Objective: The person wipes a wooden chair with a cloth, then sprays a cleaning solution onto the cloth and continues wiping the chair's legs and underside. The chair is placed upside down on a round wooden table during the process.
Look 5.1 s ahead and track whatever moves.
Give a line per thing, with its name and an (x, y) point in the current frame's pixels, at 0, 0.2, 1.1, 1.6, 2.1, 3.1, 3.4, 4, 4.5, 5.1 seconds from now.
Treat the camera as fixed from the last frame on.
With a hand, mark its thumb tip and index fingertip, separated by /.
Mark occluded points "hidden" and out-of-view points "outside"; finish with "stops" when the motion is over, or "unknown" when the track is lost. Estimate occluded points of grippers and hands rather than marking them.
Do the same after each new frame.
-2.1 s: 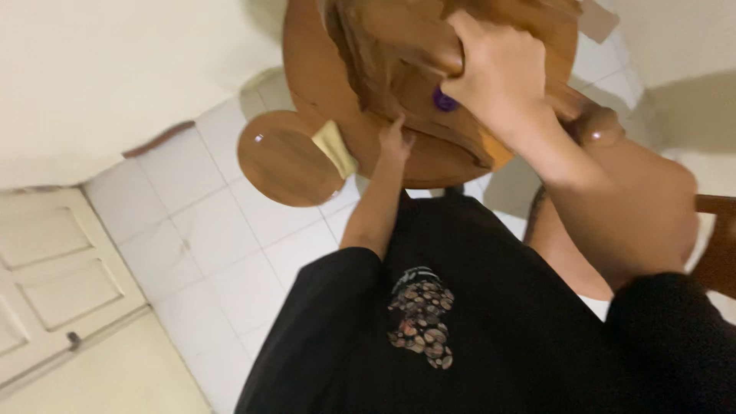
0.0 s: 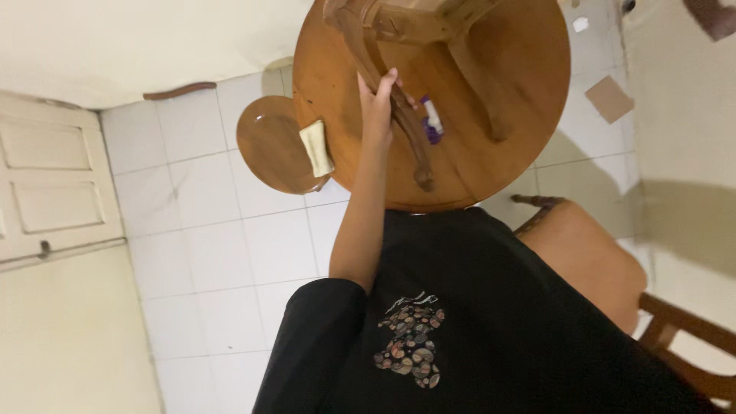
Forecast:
carved wooden chair: (443, 23) (444, 10) (485, 17) (455, 8) outside outside outside outside outside outside
left hand: (391, 73)/(378, 62) (376, 70)/(359, 52) (389, 60)/(352, 20) (346, 61)/(302, 10) (276, 58)/(230, 4) (197, 24)/outside (198, 10)/outside (198, 8)/outside (204, 7)/outside (218, 16)/outside

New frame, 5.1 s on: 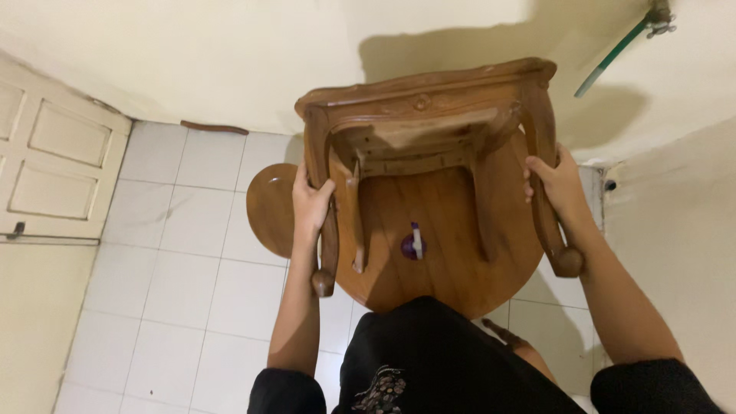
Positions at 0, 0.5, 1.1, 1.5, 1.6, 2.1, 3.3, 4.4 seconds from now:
yellow cloth: (311, 240) (311, 240) (311, 240) (311, 240) (311, 240) (311, 240) (302, 259) (433, 221)
purple spray bottle: (414, 244) (414, 244) (414, 244) (414, 244) (414, 244) (414, 244) (451, 279) (491, 278)
left hand: (331, 182)/(308, 148) (332, 175)/(297, 143) (407, 257)/(375, 198) (382, 310)/(354, 263) (370, 321)/(347, 284) (289, 338)/(279, 328) (277, 315)/(274, 291) (417, 269)/(423, 236)
right hand: (529, 158)/(534, 148) (523, 156)/(555, 131) (464, 242)/(489, 181) (432, 279)/(450, 226) (418, 289)/(435, 237) (389, 317)/(416, 277) (424, 331)/(428, 323) (498, 317)/(496, 287)

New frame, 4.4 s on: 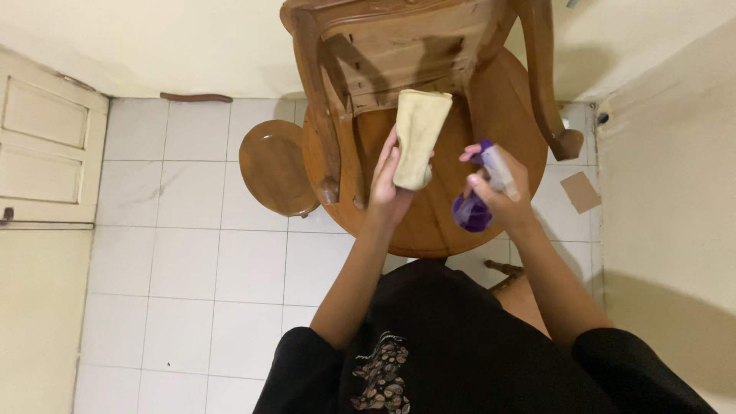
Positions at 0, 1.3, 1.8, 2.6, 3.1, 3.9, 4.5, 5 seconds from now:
yellow cloth: (419, 138) (409, 99) (403, 84) (414, 74) (410, 71) (387, 63) (393, 64) (399, 77)
purple spray bottle: (481, 193) (454, 169) (441, 195) (448, 143) (437, 150) (418, 172) (417, 164) (417, 164)
left hand: (398, 151)/(402, 123) (381, 106)/(388, 83) (374, 95)/(380, 72) (388, 91)/(393, 65) (386, 86)/(390, 61) (355, 75)/(354, 45) (357, 73)/(360, 42) (362, 86)/(368, 57)
right hand: (475, 177)/(472, 152) (423, 129)/(428, 118) (406, 160)/(410, 150) (418, 96)/(421, 86) (404, 112)/(411, 87) (406, 170)/(414, 147) (418, 193)/(430, 154) (438, 61)/(428, 49)

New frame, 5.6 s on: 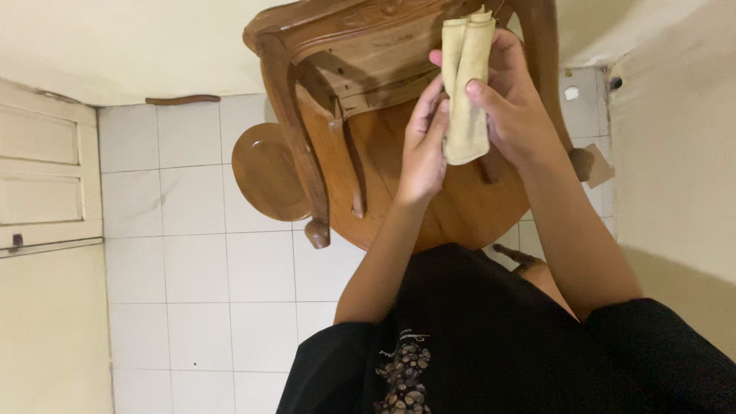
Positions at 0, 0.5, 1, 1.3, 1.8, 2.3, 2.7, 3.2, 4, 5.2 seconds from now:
yellow cloth: (466, 87) (560, 35) (515, 6) (524, 93) (565, 70) (528, 6) (549, 125) (569, 9) (574, 141) (563, 108)
left hand: (444, 105)/(449, 74) (492, 96)/(481, 71) (517, 118)/(499, 86) (493, 114)/(497, 94) (535, 132)/(507, 86) (539, 147)/(518, 88) (491, 81)/(481, 22) (528, 46)/outside (528, 64)/outside (539, 68)/outside
right hand: (473, 85)/(479, 41) outside (534, 14)/outside (537, 98)/(518, 88) (583, 68)/(569, 58) (543, 20)/outside (574, 137)/(549, 123) (579, 30)/outside (595, 158)/(575, 138) (590, 125)/(559, 114)

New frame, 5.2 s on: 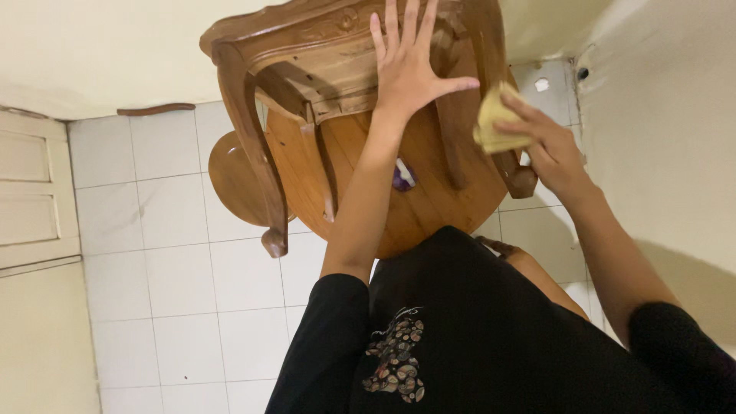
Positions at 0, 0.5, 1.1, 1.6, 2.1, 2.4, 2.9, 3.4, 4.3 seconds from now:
yellow cloth: (501, 121) (519, 47) (467, 29) (508, 104) (467, 12) (481, 37) (516, 113) (481, 13) (515, 159)
left hand: (478, 81)/outside (483, 69)/outside (487, 78)/(427, 7) (480, 95)/outside (477, 96)/(427, 7) (482, 97)/(433, 1) (485, 100)/(435, 5) (488, 96)/(435, 5) (486, 93)/(437, 9)
right hand: (528, 136)/(497, 127) (541, 84)/(521, 62) (489, 35)/(477, 16) (531, 114)/(512, 102) (470, 25)/outside (489, 52)/(482, 31) (521, 126)/(512, 107) (486, 27)/outside (527, 155)/(512, 144)

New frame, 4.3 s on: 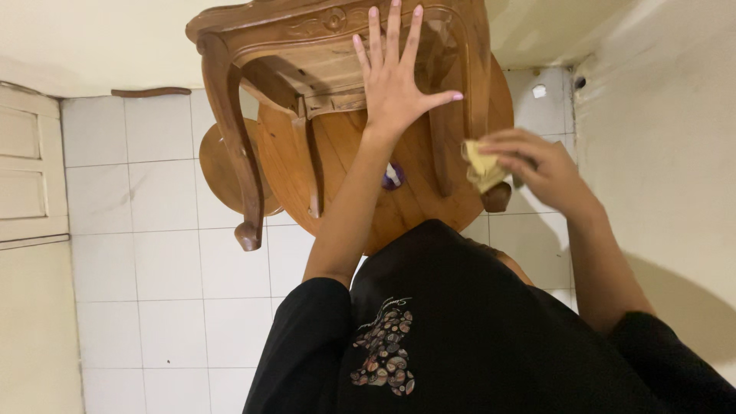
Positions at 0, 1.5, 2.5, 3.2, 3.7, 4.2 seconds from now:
yellow cloth: (485, 166) (465, 43) (456, 23) (488, 158) (484, 26) (468, 34)
right hand: (498, 163)/(483, 150) (486, 71)/(466, 34) (472, 33)/(477, 24) (505, 176)/(488, 154) (500, 41)/(505, 5) (479, 51)/(481, 17)

